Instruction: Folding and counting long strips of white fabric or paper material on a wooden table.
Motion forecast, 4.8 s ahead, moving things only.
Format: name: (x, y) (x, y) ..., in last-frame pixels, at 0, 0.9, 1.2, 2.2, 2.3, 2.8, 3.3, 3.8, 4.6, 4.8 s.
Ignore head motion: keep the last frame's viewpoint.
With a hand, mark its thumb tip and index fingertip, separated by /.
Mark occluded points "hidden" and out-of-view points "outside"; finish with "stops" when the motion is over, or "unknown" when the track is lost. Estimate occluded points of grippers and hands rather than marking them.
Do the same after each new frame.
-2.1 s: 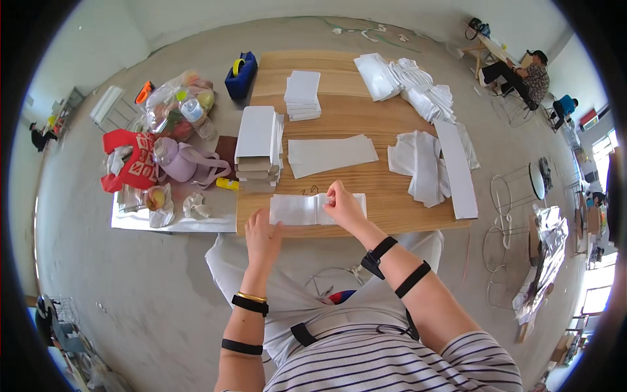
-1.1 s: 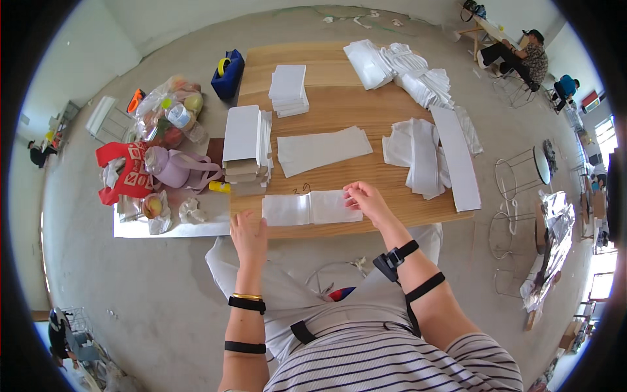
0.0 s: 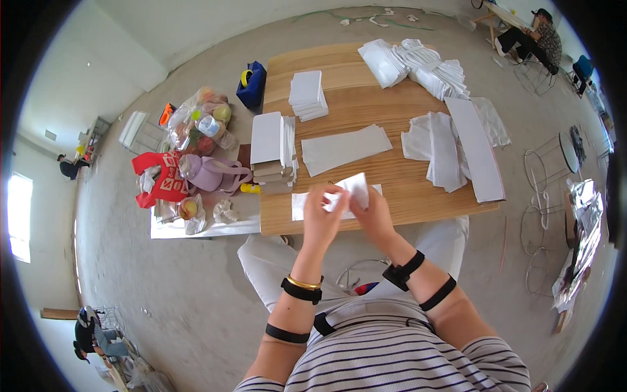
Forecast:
white fabric strip: (345, 196) (367, 201) (369, 200) (366, 202) (366, 202) (363, 202) (365, 201) (361, 200) (358, 200) (355, 202)
left hand: (347, 200)/(341, 198) (356, 227)/(341, 197) (358, 229)/(343, 198) (346, 222)/(327, 197) (344, 222)/(322, 197) (339, 221)/(312, 195) (333, 204)/(323, 194) (323, 202)/(318, 201) (303, 204)/(300, 205) (295, 205)/(294, 207)
right hand: (347, 203)/(354, 190) (401, 200)/(401, 201) (405, 201)/(406, 202) (350, 219)/(352, 191) stops

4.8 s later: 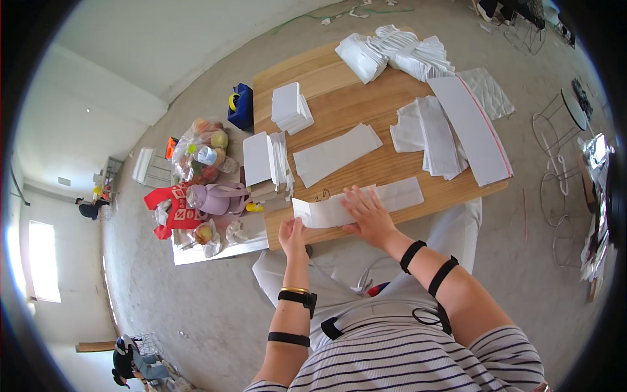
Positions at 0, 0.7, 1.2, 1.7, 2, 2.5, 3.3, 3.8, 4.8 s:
white fabric strip: (355, 205) (364, 200) (364, 198) (361, 200) (362, 201) (360, 199) (367, 200) (381, 194) (381, 194)
left hand: (298, 217)/(296, 219) (369, 212)/(366, 210) (354, 220)/(347, 207) (356, 234)/(342, 206) unknown
right hand: (344, 226)/(342, 197) (386, 201)/(390, 179) (381, 210)/(383, 195) (373, 206)/(380, 206) (378, 206)/(385, 204) (359, 220)/(359, 192) (359, 221)/(358, 192) (397, 185)/(396, 180) (397, 187)/(399, 186)

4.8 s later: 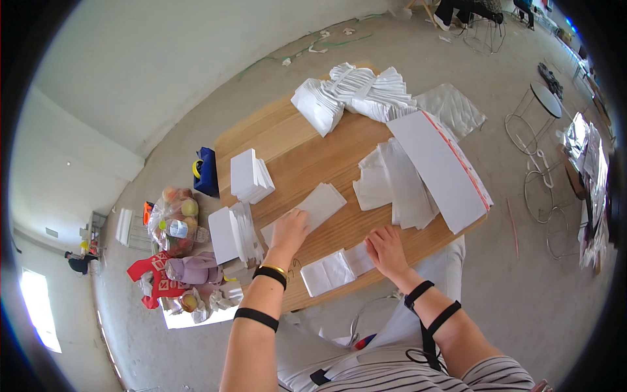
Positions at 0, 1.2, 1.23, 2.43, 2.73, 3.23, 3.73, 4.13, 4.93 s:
white fabric strip: (308, 212) (305, 215) (305, 216) (304, 226) (274, 251) (297, 272) (301, 271) (299, 276) (298, 278)
left hand: (307, 226)/(305, 221) (312, 218)/(309, 217) (311, 218)/(308, 217) (296, 241)/(294, 239) (234, 274)/(231, 272) (242, 303)/(235, 299) (308, 291)/(278, 274) (287, 299)/(261, 282) (351, 294)/(335, 267)
right hand: (368, 244)/(370, 242) (366, 242)/(370, 242) (366, 242)/(370, 242) (324, 237)/(330, 233) (319, 247)/(323, 246) (353, 265)/(354, 267) (356, 269)/(360, 269) (351, 272)/(360, 273) (363, 261)/(371, 259)

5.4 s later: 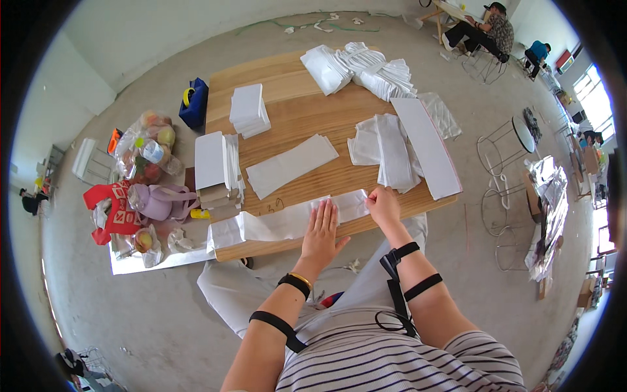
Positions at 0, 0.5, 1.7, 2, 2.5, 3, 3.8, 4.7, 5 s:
white fabric strip: (350, 206) (301, 213) hidden hidden hidden hidden hidden hidden hidden
white fabric strip: (274, 225) (274, 225) (273, 223) (273, 224) (273, 224) (273, 225) (270, 225) (264, 225) (261, 226)
left hand: (349, 237)/(334, 206) (331, 252)/(324, 228) (296, 227)/(287, 228) (294, 224)/(286, 227) (294, 223)/(288, 226) (293, 222)/(287, 224) (292, 223)/(285, 223) (223, 238)/(234, 230) (213, 239)/(220, 226)
right hand: (367, 199)/(373, 197) (320, 208)/(324, 198) (347, 203)/(348, 204) (347, 206)/(347, 206) (337, 209)/(339, 209) (326, 197)/(322, 202) (328, 200)/(328, 209) (290, 228)/(285, 225) (294, 225)/(289, 223)

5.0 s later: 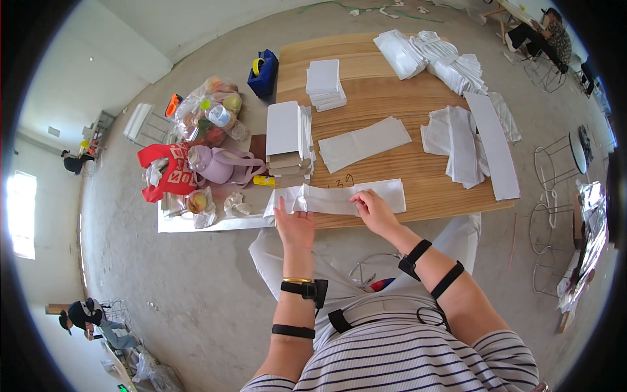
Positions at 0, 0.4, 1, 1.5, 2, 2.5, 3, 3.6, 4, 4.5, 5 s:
white fabric strip: (323, 200) (313, 202) (361, 193) (376, 195) (384, 197) (384, 197) (383, 196) (380, 196) (381, 196) (383, 195) (390, 195)
left hand: (273, 207)/(282, 195) (250, 211)/(258, 196) (397, 227)/(387, 194) (364, 226)/(355, 195) (371, 227)/(362, 196) (371, 228)/(363, 197) (358, 229)/(358, 194) (349, 227)/(328, 192) (344, 211)/(337, 204) (365, 203)/(360, 201) (389, 210)/(387, 205)
right hand: (358, 203)/(354, 201) (358, 201)/(355, 201) (405, 172)/(388, 183) (410, 189)/(417, 184) (427, 194)/(435, 188) (412, 196)/(419, 179) (366, 220)/(370, 190) unknown

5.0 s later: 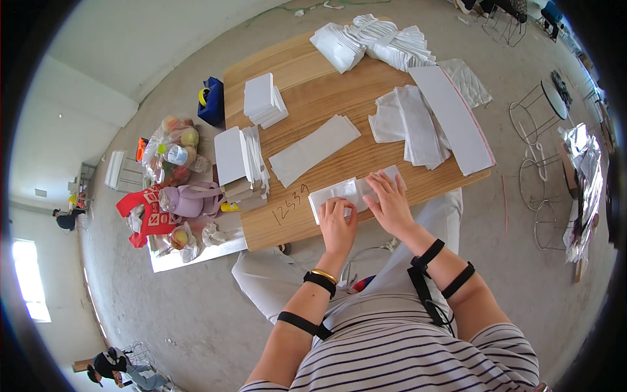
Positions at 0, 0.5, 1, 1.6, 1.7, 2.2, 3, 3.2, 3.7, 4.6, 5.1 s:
white fabric strip: (353, 194) (347, 197) (341, 197) (340, 198) (341, 198) (344, 193) (362, 189) stops
white fabric strip: hidden hidden hidden hidden hidden hidden (317, 145) (316, 142) (299, 199) (300, 211) (307, 213)
left hand: (354, 210)/(350, 205) (334, 222)/(317, 194) (339, 227)/(324, 197) (339, 228)/(326, 197) unknown
right hand: (366, 198)/(371, 178) (349, 215)/(348, 193) (359, 195)/(366, 187) (359, 191)/(365, 188) (358, 190)/(363, 185) (338, 215)/(336, 188) (361, 189)/(362, 175) (351, 189)/(353, 177) (331, 186)/(332, 188) (340, 204)/(342, 197) (347, 202)/(352, 192)

